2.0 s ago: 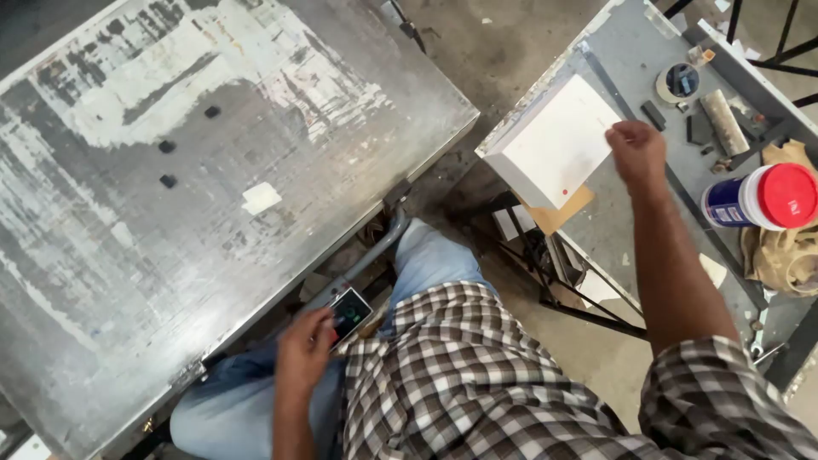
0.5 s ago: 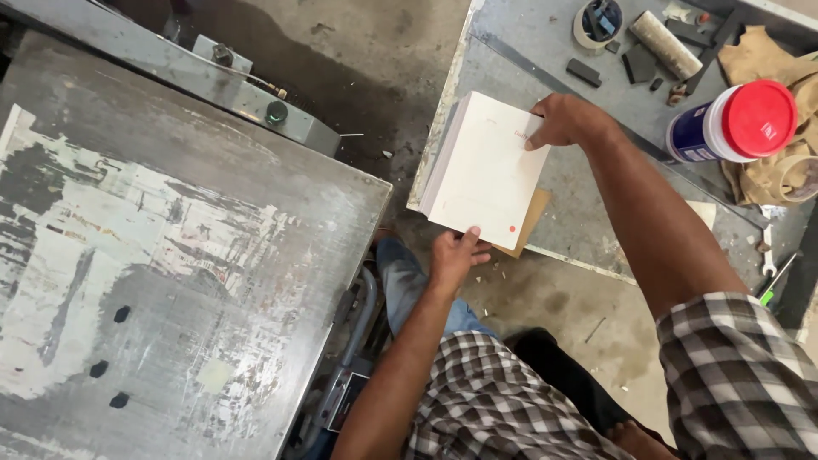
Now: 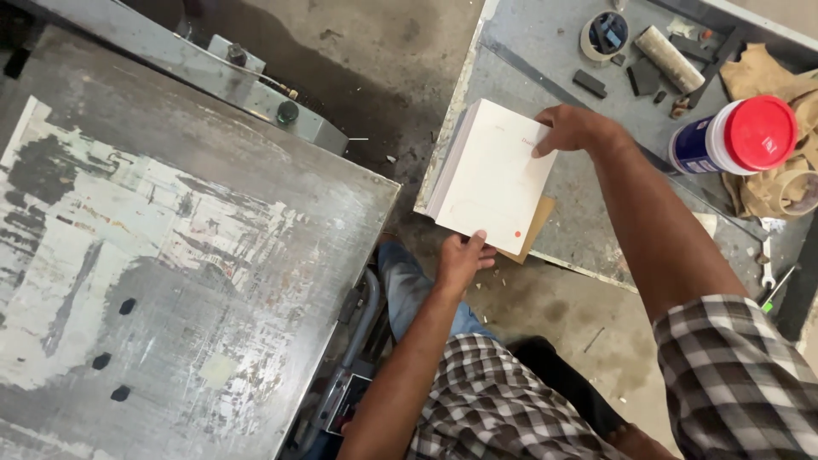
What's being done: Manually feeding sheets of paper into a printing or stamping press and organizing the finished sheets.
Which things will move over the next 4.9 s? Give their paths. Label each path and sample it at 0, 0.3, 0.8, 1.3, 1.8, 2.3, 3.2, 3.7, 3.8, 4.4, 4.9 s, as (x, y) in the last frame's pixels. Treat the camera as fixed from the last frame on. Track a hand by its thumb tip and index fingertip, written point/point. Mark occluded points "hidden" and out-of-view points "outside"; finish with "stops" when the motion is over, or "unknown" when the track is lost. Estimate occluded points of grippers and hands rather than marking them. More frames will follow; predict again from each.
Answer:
thick stack of white sheets: (495, 176) (494, 175) (491, 177) (495, 178) (489, 182) (475, 193) (467, 217) stops
left hand: (482, 232)/(486, 235) (482, 233)/(485, 234) (480, 238)/(484, 240) (479, 237)/(484, 240) (475, 241)/(477, 236) (460, 259)/(444, 259) (338, 405)/(328, 391) (337, 412)/(327, 399) (337, 412)/(329, 399) stops
right hand: (540, 156)/(540, 129) (539, 161)/(538, 134) (536, 159)/(534, 132) (539, 161)/(534, 135) (533, 174)/(545, 143) (522, 181)/(519, 112) (451, 261)/(460, 213) (473, 234)/(467, 198) (476, 234)/(470, 198) (477, 236)/(474, 199) (473, 217)/(476, 192)

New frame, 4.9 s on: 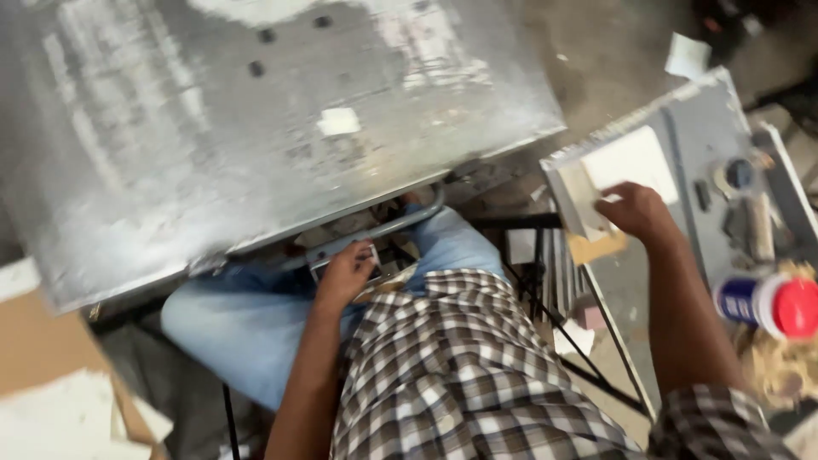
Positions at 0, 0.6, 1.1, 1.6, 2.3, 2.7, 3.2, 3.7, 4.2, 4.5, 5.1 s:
white sheet with red dot: (593, 189) (464, 154) (364, 156) (367, 163) (391, 136) (361, 124) (340, 103) (344, 81) (307, 93) stops
fanned pile of white sheets: hidden (31, 459) (31, 459) (31, 459) (31, 459) (31, 459) (31, 459) (31, 459) (31, 459) outside outside
left hand: (372, 261)/(367, 243) (348, 216)/(318, 184) (290, 189)/(292, 178) (303, 199)/(303, 190) (304, 205)/(289, 186) (372, 262)/(370, 249) (394, 290)/(393, 283) (407, 271)/(397, 265) (122, 348)/(115, 327) (80, 370)/(47, 363) (73, 372)/(49, 368)
right hand: (598, 204)/(607, 194) (525, 157)/(540, 183) (412, 150)/(401, 143) (411, 155)/(402, 150) (419, 159)/(417, 149) (408, 156)/(377, 137) (383, 146)/(355, 121) (368, 151)/(360, 109) (321, 191)/(315, 175) (307, 222)/(292, 201) (324, 216)/(304, 201)

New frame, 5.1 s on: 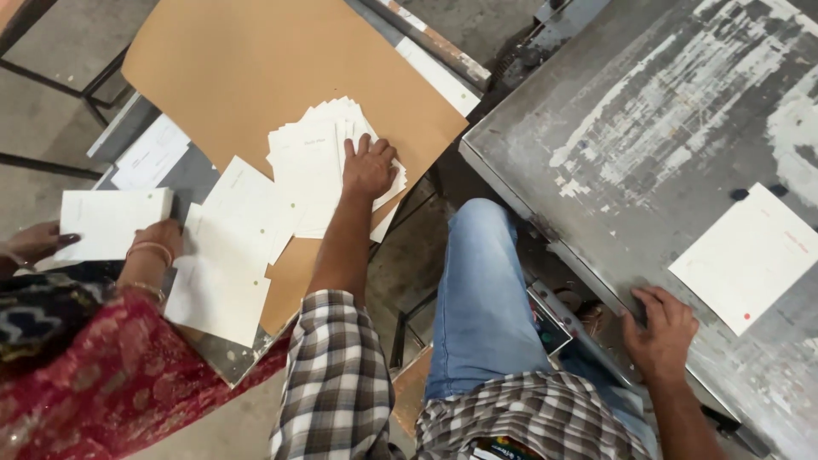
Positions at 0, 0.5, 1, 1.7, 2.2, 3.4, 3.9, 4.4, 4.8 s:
fanned pile of white sheets: (330, 166) (294, 176) (244, 184) (225, 187) (258, 163) stops
left hand: (394, 171)/(391, 153) (367, 182)/(358, 165) (329, 195)/(313, 181) (307, 204)/(290, 194) (385, 210)/(380, 189) (564, 332)/(574, 324) (562, 327)/(568, 320) (554, 331)/(562, 320) (564, 345)/(546, 324)
right hand: (623, 313)/(635, 292) (623, 309)/(636, 289) (626, 301)/(642, 290) (627, 300)/(643, 289) (631, 298)/(645, 283) (702, 398)/(735, 382) (694, 418)/(730, 396) (697, 424)/(716, 408) (746, 368)/(774, 353)

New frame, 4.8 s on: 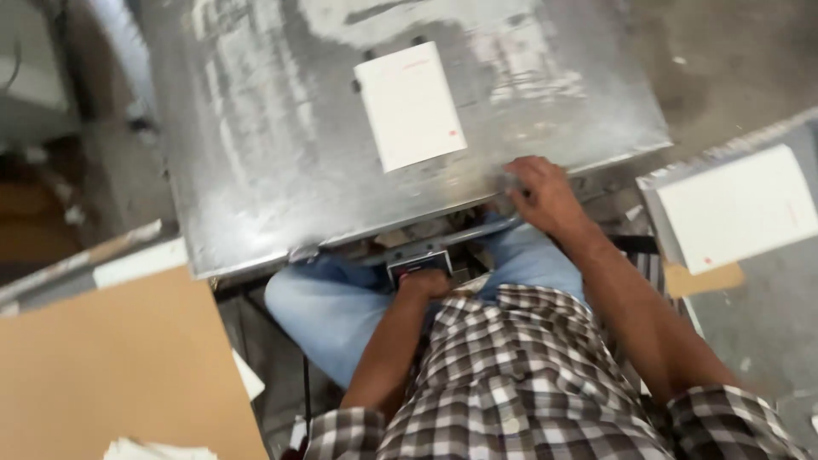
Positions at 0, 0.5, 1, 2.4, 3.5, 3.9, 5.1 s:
white sheet with red dot: (410, 106) (410, 106) (410, 106) (410, 106) (410, 106) (407, 117) (67, 392)
white sheet with red dot: hidden hidden hidden hidden (709, 223) (733, 217) (415, 123)
left hand: (462, 287)/(444, 286) (451, 298)/(449, 291) (459, 300)/(456, 295) (450, 286)/(445, 269) (452, 266)/(453, 251) (428, 182)/(415, 152) (77, 434)/(88, 443)
right hand: (512, 191)/(507, 169) (457, 173)/(455, 139) (439, 167)/(446, 135) (685, 258)/(728, 231) (691, 250)/(698, 233) (728, 243)/(722, 232) (451, 166)/(430, 153)

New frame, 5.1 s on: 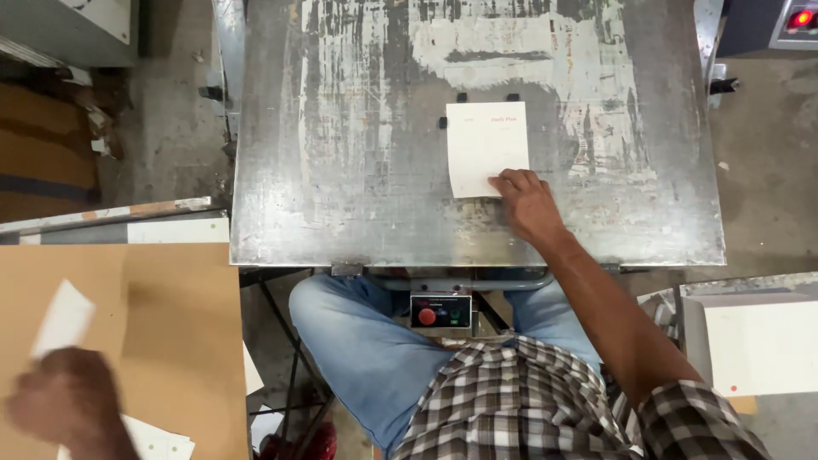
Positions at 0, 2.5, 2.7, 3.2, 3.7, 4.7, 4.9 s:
white sheet with red dot: (64, 319) hidden hidden (198, 353) (198, 353) hidden hidden
white sheet with red dot: (488, 148) hidden hidden (523, 129) (501, 143) (172, 347) (176, 349)
white sheet with red dot: hidden (754, 321) (746, 324) (775, 318) (779, 198) (488, 143) (487, 145)
left hand: (65, 367)/(72, 378) (244, 277)/(236, 267) (272, 264)/(262, 252) (503, 193)/(498, 156) (476, 180)/(488, 163) (222, 356)/(211, 342) (229, 356)/(214, 343)
right hand: (511, 198)/(494, 180) (720, 343)/(743, 324) (718, 347)/(738, 326) (750, 348)/(752, 329) (762, 271)/(743, 271) (514, 194)/(495, 176) (513, 197)/(493, 179)

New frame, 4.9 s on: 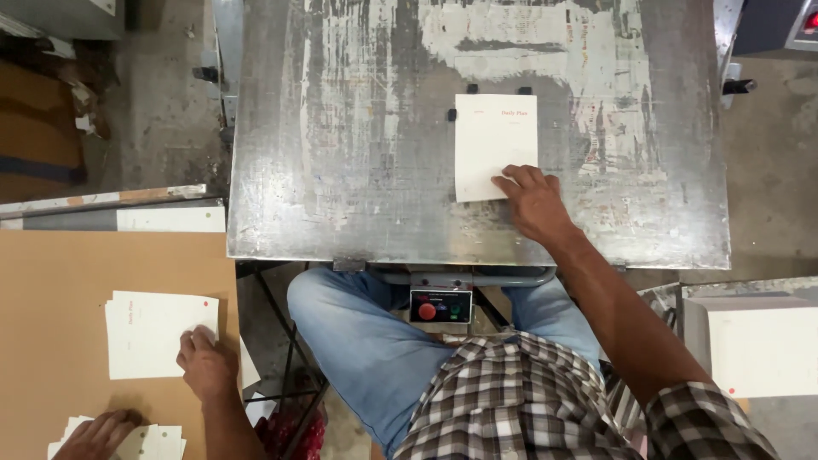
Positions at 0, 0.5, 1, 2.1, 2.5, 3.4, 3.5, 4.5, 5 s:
white sheet with red dot: (164, 335) (145, 302) (192, 304) (192, 304) (192, 304) (192, 304) (192, 304) hidden hidden
white sheet with red dot: (496, 146) (517, 126) hidden hidden hidden (481, 121) (479, 133) (158, 312) hidden
white sheet with red dot: hidden hidden hidden (716, 321) (706, 316) (765, 221) (702, 167) (485, 125) (485, 125)
left hand: (217, 343)/(203, 329) (236, 293)/(204, 282) (382, 266)/(380, 246) (412, 271)/(418, 256) (422, 263)/(430, 249) (474, 171)/(484, 155) (464, 165)/(478, 147) (207, 330)/(188, 313) unknown
right hand: (518, 200)/(499, 180) (504, 158)/(522, 116) (562, 136)/(569, 113) (685, 340)/(706, 325) (680, 339)/(698, 322) (739, 280)/(730, 268) (685, 243)/(684, 223) (503, 177)/(489, 155) (467, 159)/(489, 123)

